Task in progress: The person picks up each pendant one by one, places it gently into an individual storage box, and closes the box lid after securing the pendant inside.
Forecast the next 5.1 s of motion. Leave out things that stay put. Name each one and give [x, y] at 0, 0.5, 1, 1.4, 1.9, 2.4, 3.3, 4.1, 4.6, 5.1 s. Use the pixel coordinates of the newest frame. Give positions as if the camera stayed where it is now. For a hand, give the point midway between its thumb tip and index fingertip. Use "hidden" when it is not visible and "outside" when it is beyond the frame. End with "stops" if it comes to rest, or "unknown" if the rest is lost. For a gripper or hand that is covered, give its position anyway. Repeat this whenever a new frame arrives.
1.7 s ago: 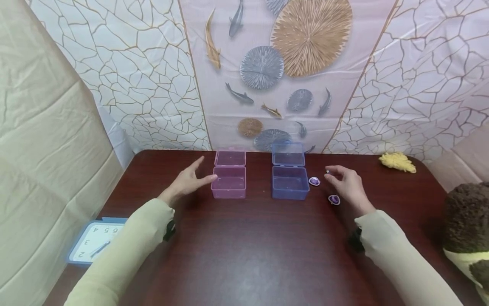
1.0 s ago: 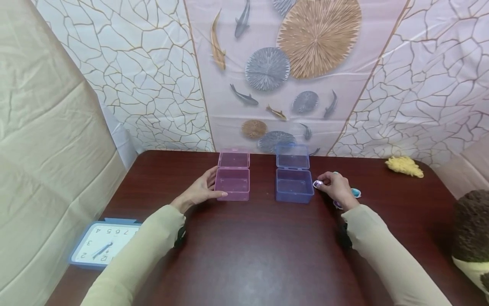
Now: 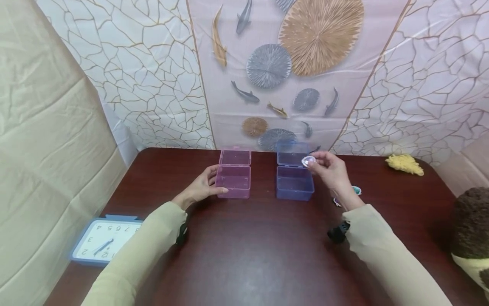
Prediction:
purple gem pendant: [308, 161] [233, 173] [222, 184] [223, 193] stops
purple gem pendant: [337, 202] [337, 202] [337, 202] [337, 202] [337, 202] [337, 202] [339, 201] [247, 165] [227, 175] [223, 178]
right hand: [312, 160] [240, 172] [228, 183] [228, 187] [243, 169] [340, 188] [341, 196] [255, 163] [233, 173] [231, 178]

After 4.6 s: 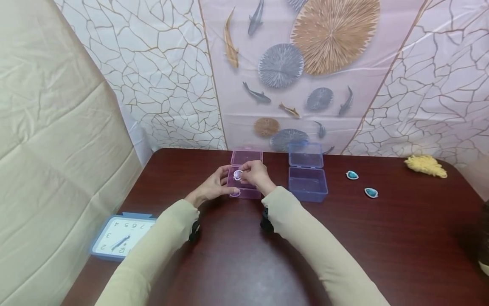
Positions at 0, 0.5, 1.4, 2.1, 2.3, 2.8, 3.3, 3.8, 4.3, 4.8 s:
teal gem pendant: [371, 193] [371, 193] [371, 193] [371, 193] [371, 193] [371, 193] [372, 193] [371, 192] [314, 175] [295, 188]
left hand: [241, 177] [240, 178] [240, 178] [257, 166] [288, 176] [298, 179] stops
right hand: [244, 173] [242, 178] [244, 176] [308, 158] [336, 165] [378, 184] [378, 190] [375, 191] [322, 172] [301, 186]

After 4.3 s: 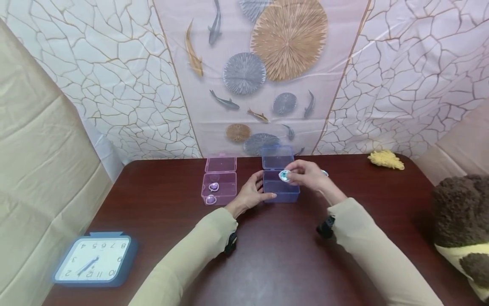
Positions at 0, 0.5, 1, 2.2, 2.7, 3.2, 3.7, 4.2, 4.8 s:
teal gem pendant: [285, 176] [269, 190] [269, 194] [270, 198] stops
teal gem pendant: [325, 173] [325, 173] [325, 173] [322, 174] [322, 174] [294, 165] [271, 181] [269, 186] [268, 184]
right hand: [293, 173] [275, 188] [273, 192] [327, 171] [325, 173] [299, 164] [277, 179] stops

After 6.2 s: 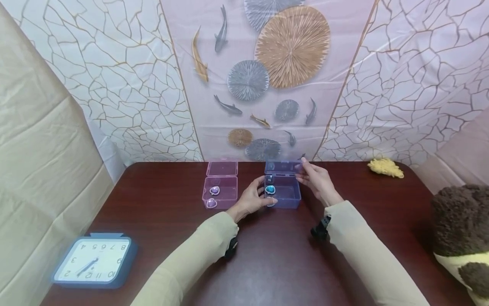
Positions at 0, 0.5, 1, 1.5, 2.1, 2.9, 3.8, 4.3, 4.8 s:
left hand: [275, 187] [276, 187] [273, 182] [274, 183] [273, 182] [205, 177] [217, 188] stops
right hand: [304, 163] [302, 180] [302, 182] [302, 181] [302, 181] [281, 161] [243, 165] [241, 163] [242, 168]

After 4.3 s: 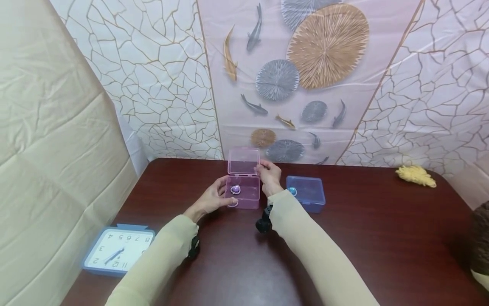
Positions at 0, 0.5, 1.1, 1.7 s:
right hand: [263, 163] [264, 169] [263, 183] [263, 185]

